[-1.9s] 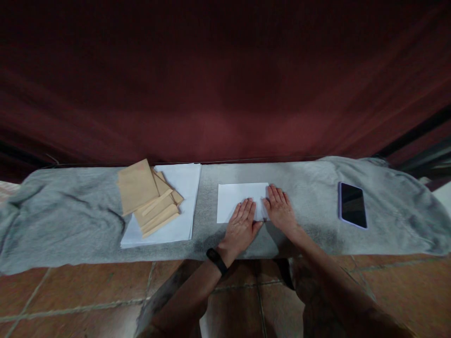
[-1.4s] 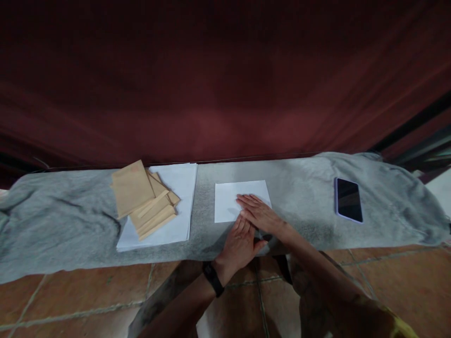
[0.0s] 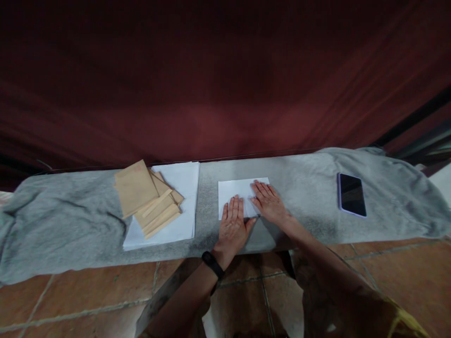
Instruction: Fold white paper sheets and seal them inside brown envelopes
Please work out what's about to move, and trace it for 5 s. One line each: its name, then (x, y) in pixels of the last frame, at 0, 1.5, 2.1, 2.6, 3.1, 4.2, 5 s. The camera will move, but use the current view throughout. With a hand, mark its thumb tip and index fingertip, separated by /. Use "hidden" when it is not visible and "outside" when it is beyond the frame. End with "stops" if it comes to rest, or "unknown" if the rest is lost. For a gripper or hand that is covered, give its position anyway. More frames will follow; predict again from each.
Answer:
left hand: (253, 219)/(242, 200) (248, 207)/(248, 192) (241, 204)/(236, 189) (233, 202)/(225, 188) (248, 205)/(248, 190) (243, 197)/(236, 184) (231, 199)/(225, 187)
right hand: (253, 199)/(252, 186) (252, 204)/(246, 192) (256, 201)/(255, 188) (263, 199)/(265, 185) (250, 201)/(247, 189) (254, 198)/(255, 185) (264, 197)/(267, 183)

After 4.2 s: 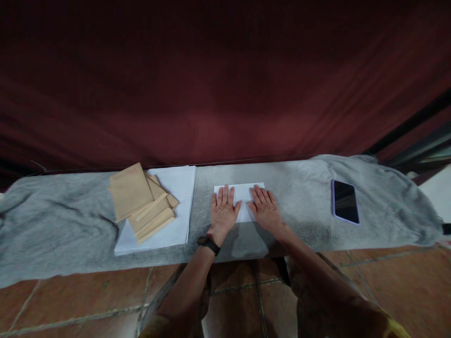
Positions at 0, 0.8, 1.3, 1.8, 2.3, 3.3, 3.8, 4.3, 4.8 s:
left hand: (239, 202)/(232, 189) (227, 204)/(221, 191) (245, 216)/(246, 200) (242, 208)/(242, 194) (235, 202)/(230, 189) (231, 205)/(225, 192) (240, 212)/(240, 198) (224, 205)/(218, 193) (223, 201)/(220, 199)
right hand: (250, 204)/(251, 190) (260, 202)/(263, 189) (246, 210)/(243, 196) (245, 205)/(244, 192) (250, 202)/(253, 188) (256, 203)/(260, 188) (249, 211)/(250, 196) (253, 208)/(257, 193) (254, 207)/(257, 193)

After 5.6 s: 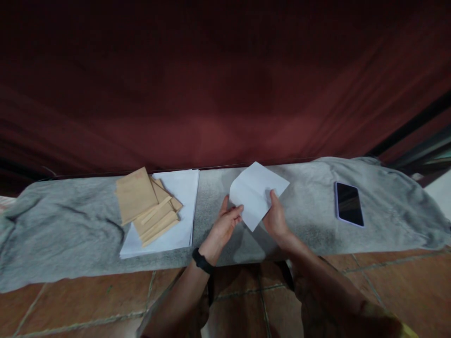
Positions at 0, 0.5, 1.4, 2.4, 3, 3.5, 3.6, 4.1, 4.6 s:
folded white paper sheet: (256, 192) (241, 207) stops
right hand: (271, 191)/(261, 187) (265, 207)/(266, 196) (239, 213)/(236, 200) (254, 208)/(259, 193) (244, 208)/(243, 195) (245, 208)/(246, 195) (245, 208)/(245, 195) (239, 211)/(238, 199) (251, 208)/(253, 193)

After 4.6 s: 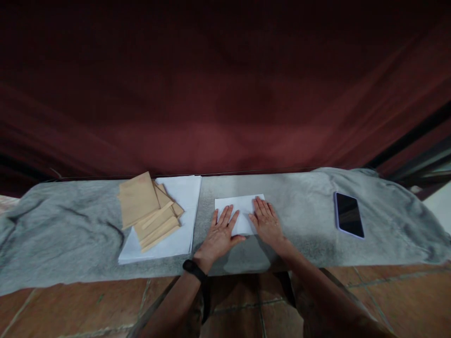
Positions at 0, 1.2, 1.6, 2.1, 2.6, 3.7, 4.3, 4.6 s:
left hand: (244, 238)/(239, 213) (237, 223)/(239, 207) (231, 218)/(226, 204) (227, 214)/(219, 200) (242, 216)/(243, 201) (230, 211)/(224, 199) (226, 212)/(218, 201) (234, 220)/(229, 204)
right hand: (251, 216)/(254, 201) (241, 221)/(240, 207) (250, 217)/(252, 203) (258, 214)/(263, 201) (244, 212)/(242, 201) (249, 210)/(253, 197) (258, 212)/(264, 198) (254, 217)/(258, 201)

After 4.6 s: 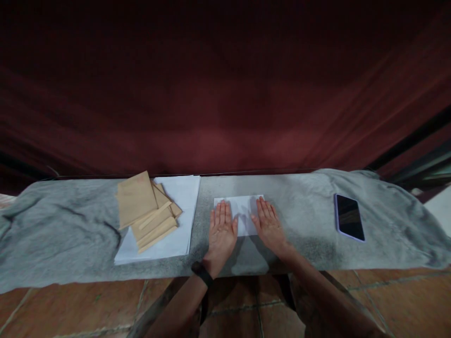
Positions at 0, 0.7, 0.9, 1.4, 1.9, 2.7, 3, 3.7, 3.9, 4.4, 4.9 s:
left hand: (233, 221)/(228, 205) (240, 230)/(233, 213) (240, 230)/(230, 213) (235, 227)/(224, 211) (229, 223)/(221, 208) (239, 215)/(238, 202) (236, 213)/(233, 200) (229, 213)/(222, 200) stops
right hand: (253, 219)/(257, 202) (250, 225)/(252, 208) (253, 224)/(255, 208) (258, 223)/(262, 206) (264, 217)/(268, 202) (242, 212)/(241, 202) (242, 211)/(244, 200) (250, 211)/(254, 198) (252, 212)/(257, 199) (257, 212)/(264, 199) (239, 225)/(241, 209)

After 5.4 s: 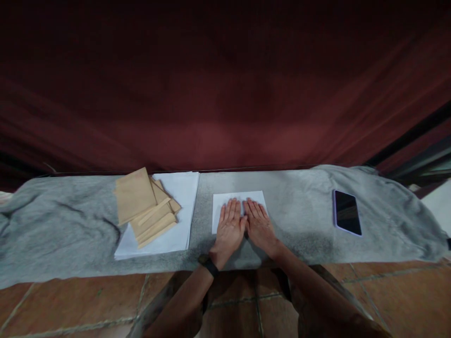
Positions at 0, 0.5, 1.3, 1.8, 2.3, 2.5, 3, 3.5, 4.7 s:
left hand: (241, 217)/(237, 202) (241, 219)/(232, 204) (228, 215)/(217, 201) (236, 214)/(231, 199) (241, 215)/(241, 200) (240, 214)/(241, 198) (239, 210)/(237, 197) (241, 210)/(236, 197) (229, 213)/(221, 200)
right hand: (246, 219)/(244, 204) (248, 217)/(251, 202) (261, 213)/(264, 199) (256, 210)/(258, 195) (243, 211)/(241, 200) (242, 209)/(241, 199) (243, 208)/(243, 197) (249, 209)/(250, 196) (266, 208)/(268, 196)

